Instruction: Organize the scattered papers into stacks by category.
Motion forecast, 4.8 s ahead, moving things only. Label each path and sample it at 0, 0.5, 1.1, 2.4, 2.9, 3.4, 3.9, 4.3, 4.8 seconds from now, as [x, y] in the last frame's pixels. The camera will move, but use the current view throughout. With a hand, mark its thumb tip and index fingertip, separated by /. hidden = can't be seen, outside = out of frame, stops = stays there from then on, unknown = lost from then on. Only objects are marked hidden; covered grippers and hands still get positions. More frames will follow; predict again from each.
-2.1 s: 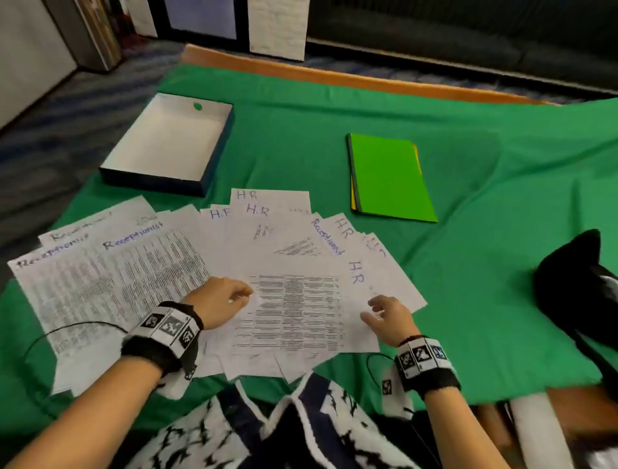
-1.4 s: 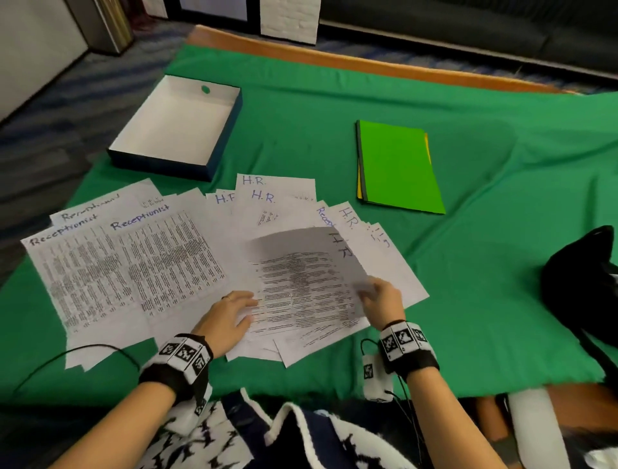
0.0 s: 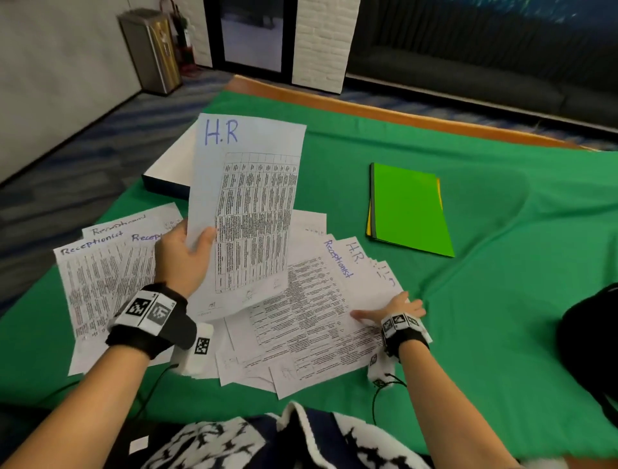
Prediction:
white sheet labeled H.R: [246, 215] [258, 223] [267, 204] hidden hidden hidden hidden hidden hidden
stack of labeled papers: [372, 280] [378, 265] [404, 231] [355, 152] [356, 173] [361, 251] [331, 283] [341, 285] [396, 298]
white sheet labeled Receptionist: [304, 314] [304, 314] [335, 288] [331, 317] [331, 317] [331, 317] hidden hidden hidden
left hand: [210, 227]/[205, 221] [224, 229]/[220, 222] [240, 219]/[255, 176] [307, 162]/[293, 154] [304, 204]/[282, 163] [284, 270]/[269, 245] [278, 319]/[261, 291] [282, 330]/[266, 299] [297, 315]/[270, 303]
right hand: [350, 315]/[405, 296] [361, 304]/[398, 294] [440, 229]/[431, 222] [364, 204]/[424, 178] [379, 218]/[381, 211] [379, 281]/[385, 267] [364, 319]/[372, 317] [372, 316]/[378, 307] [378, 290]/[374, 286]

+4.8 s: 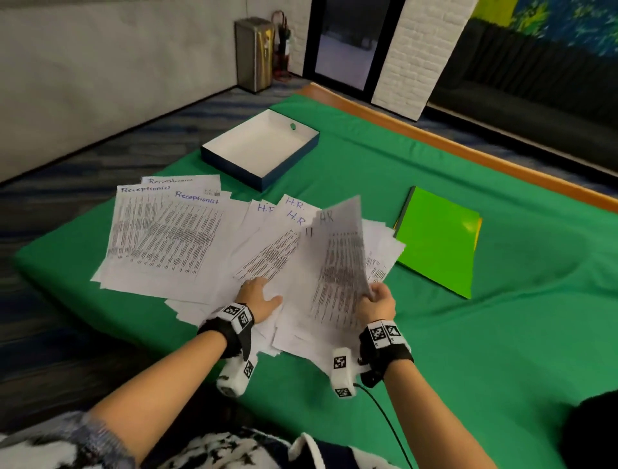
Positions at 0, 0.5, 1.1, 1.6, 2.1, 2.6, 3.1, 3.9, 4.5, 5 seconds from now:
stack of labeled papers: [333, 276] [330, 238] [322, 293] [317, 320] [305, 300] [323, 297] [324, 297] [324, 285] [343, 232] [332, 220]
white sheet labeled Receptionist: [188, 242] [188, 242] [186, 235] [338, 254] [323, 277] [338, 290] [339, 290] [332, 282] hidden hidden
left hand: [282, 296]/[264, 279] [231, 307]/[205, 272] [190, 267]/[203, 262] [304, 300]/[298, 308] [290, 321]/[298, 302] [255, 287]/[235, 246] [256, 286]/[233, 249] [281, 276]/[264, 262] [299, 266]/[293, 245] [312, 223]/[307, 201]
right hand: [366, 299]/[361, 293] [373, 258]/[371, 243] [350, 308]/[353, 301] [355, 266]/[336, 286] [342, 307]/[349, 301] [365, 326]/[368, 314] [365, 325]/[367, 314] [353, 322]/[356, 314] [343, 272]/[347, 272] [345, 255]/[356, 237]

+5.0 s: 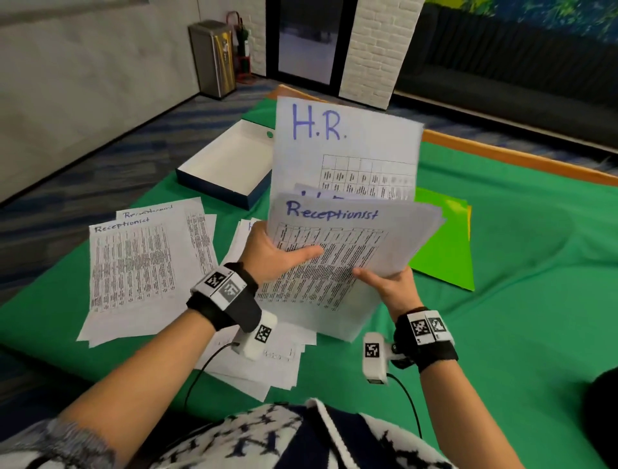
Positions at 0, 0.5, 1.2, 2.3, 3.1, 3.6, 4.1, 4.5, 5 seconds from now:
stack of labeled papers: [338, 242] [331, 265] [364, 273] [357, 310] [362, 314] [351, 311] [363, 265] [305, 271] [294, 285]
white sheet labeled H.R: [266, 343] [266, 343] [266, 343] [266, 343] [342, 268] [351, 314] [349, 266] [283, 267] [268, 278]
bunch of Receptionist sheets: [143, 271] [143, 271] [143, 271] [143, 271] [143, 271] [143, 271] [143, 271] [123, 256] [116, 244]
left hand: [320, 250]/[312, 229] [307, 254]/[297, 238] [283, 331]/[280, 300] [288, 361]/[288, 306] [322, 313]/[326, 306] [327, 345]/[325, 335] [167, 295]/[151, 287] [151, 293]/[82, 289] [102, 275]/[103, 253]
right hand: [354, 274]/[363, 254] [346, 286]/[356, 263] [401, 309]/[395, 312] [389, 342]/[392, 344] [387, 337]/[385, 328] [357, 348]/[376, 336] [381, 308]/[393, 299] [331, 300]/[340, 292] [333, 310]/[331, 296]

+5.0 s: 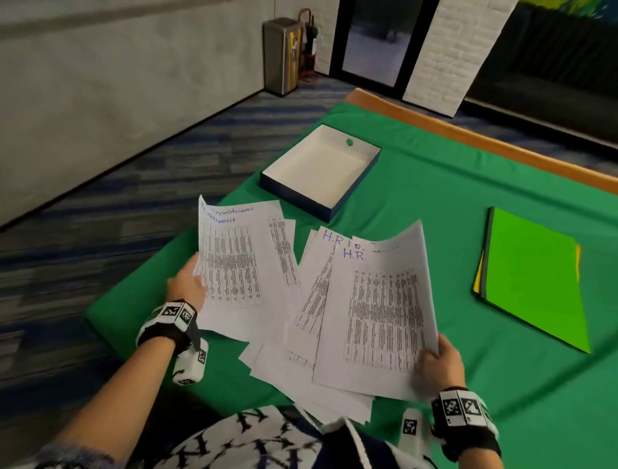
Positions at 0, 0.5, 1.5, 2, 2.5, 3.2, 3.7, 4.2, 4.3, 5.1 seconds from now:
stack of labeled papers: [379, 314] [376, 313] [359, 326] [380, 328] [372, 328] [392, 314] [407, 296] [418, 290] [417, 275] [441, 275]
bunch of Receptionist sheets: [243, 269] [258, 229] [356, 321] [379, 326] [371, 327] hidden hidden hidden hidden hidden
bunch of H.R sheets: [304, 319] [304, 319] [304, 319] [317, 305] [324, 285] hidden hidden hidden hidden hidden
left hand: [196, 279]/[198, 256] [200, 250]/[199, 247] [294, 333]/[302, 313] [301, 338]/[277, 303] [311, 326]/[306, 307] [337, 349]/[335, 316] [379, 302]/[364, 283] [389, 268]/[387, 247] [378, 251]/[368, 234] [312, 333]/[279, 290]
right hand: [425, 353]/[421, 334] [421, 358]/[420, 344] [401, 359]/[403, 350] [422, 369]/[426, 363] [407, 371]/[413, 361] [411, 336]/[424, 327] [433, 326]/[438, 304] [430, 324]/[446, 293] [411, 332]/[424, 312] [463, 328]/[461, 335]

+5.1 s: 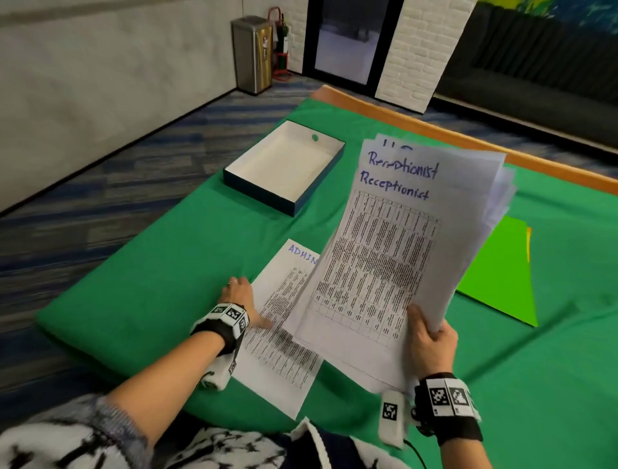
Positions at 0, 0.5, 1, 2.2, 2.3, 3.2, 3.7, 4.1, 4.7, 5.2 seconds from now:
stack of labeled papers: [391, 259] [384, 280] [365, 336] [381, 272] [389, 248] [372, 258] [374, 271] [386, 252] [356, 244] [347, 296]
white sheet labeled ADMIN: [280, 329] [282, 292] [338, 246] [358, 287] [364, 269] [351, 273] [352, 270] [364, 250] [347, 245] [341, 294]
left hand: [275, 324]/[242, 284] [262, 268]/[264, 262] [296, 248]/[284, 238] [342, 233]/[324, 201] [341, 223]/[321, 190] [348, 207]/[333, 134] [328, 230]/[285, 164] [342, 222]/[315, 192] [307, 258]/[297, 248] [295, 327]/[287, 306]
right hand: [411, 308]/[411, 315] [400, 316]/[407, 315] [375, 327]/[379, 318] [391, 274]/[405, 254] [398, 269]/[414, 248] [395, 259]/[401, 245] [370, 277]/[384, 262] [388, 251]/[404, 240] [358, 302]/[358, 301] [362, 327]/[360, 323]

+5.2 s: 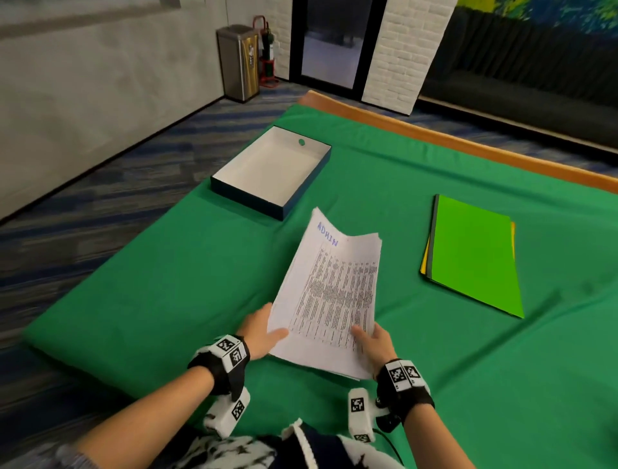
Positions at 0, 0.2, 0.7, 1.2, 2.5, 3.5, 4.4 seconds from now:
stack of labeled papers: [330, 295] [328, 309] stops
white sheet labeled ADMIN: [330, 295] [328, 309] [263, 251] [252, 253] [247, 291] stops
left hand: [286, 329]/[278, 309] [277, 335]/[275, 323] [216, 283]/[218, 244] [207, 307]/[210, 270] [307, 356]/[312, 318] [324, 343]/[306, 296] [305, 309]/[314, 290]
right hand: [353, 326]/[351, 322] [350, 338]/[353, 335] [361, 339]/[360, 333] [368, 339]/[365, 332] [381, 334]/[389, 326] [381, 338]/[380, 337] [380, 338]/[379, 337]

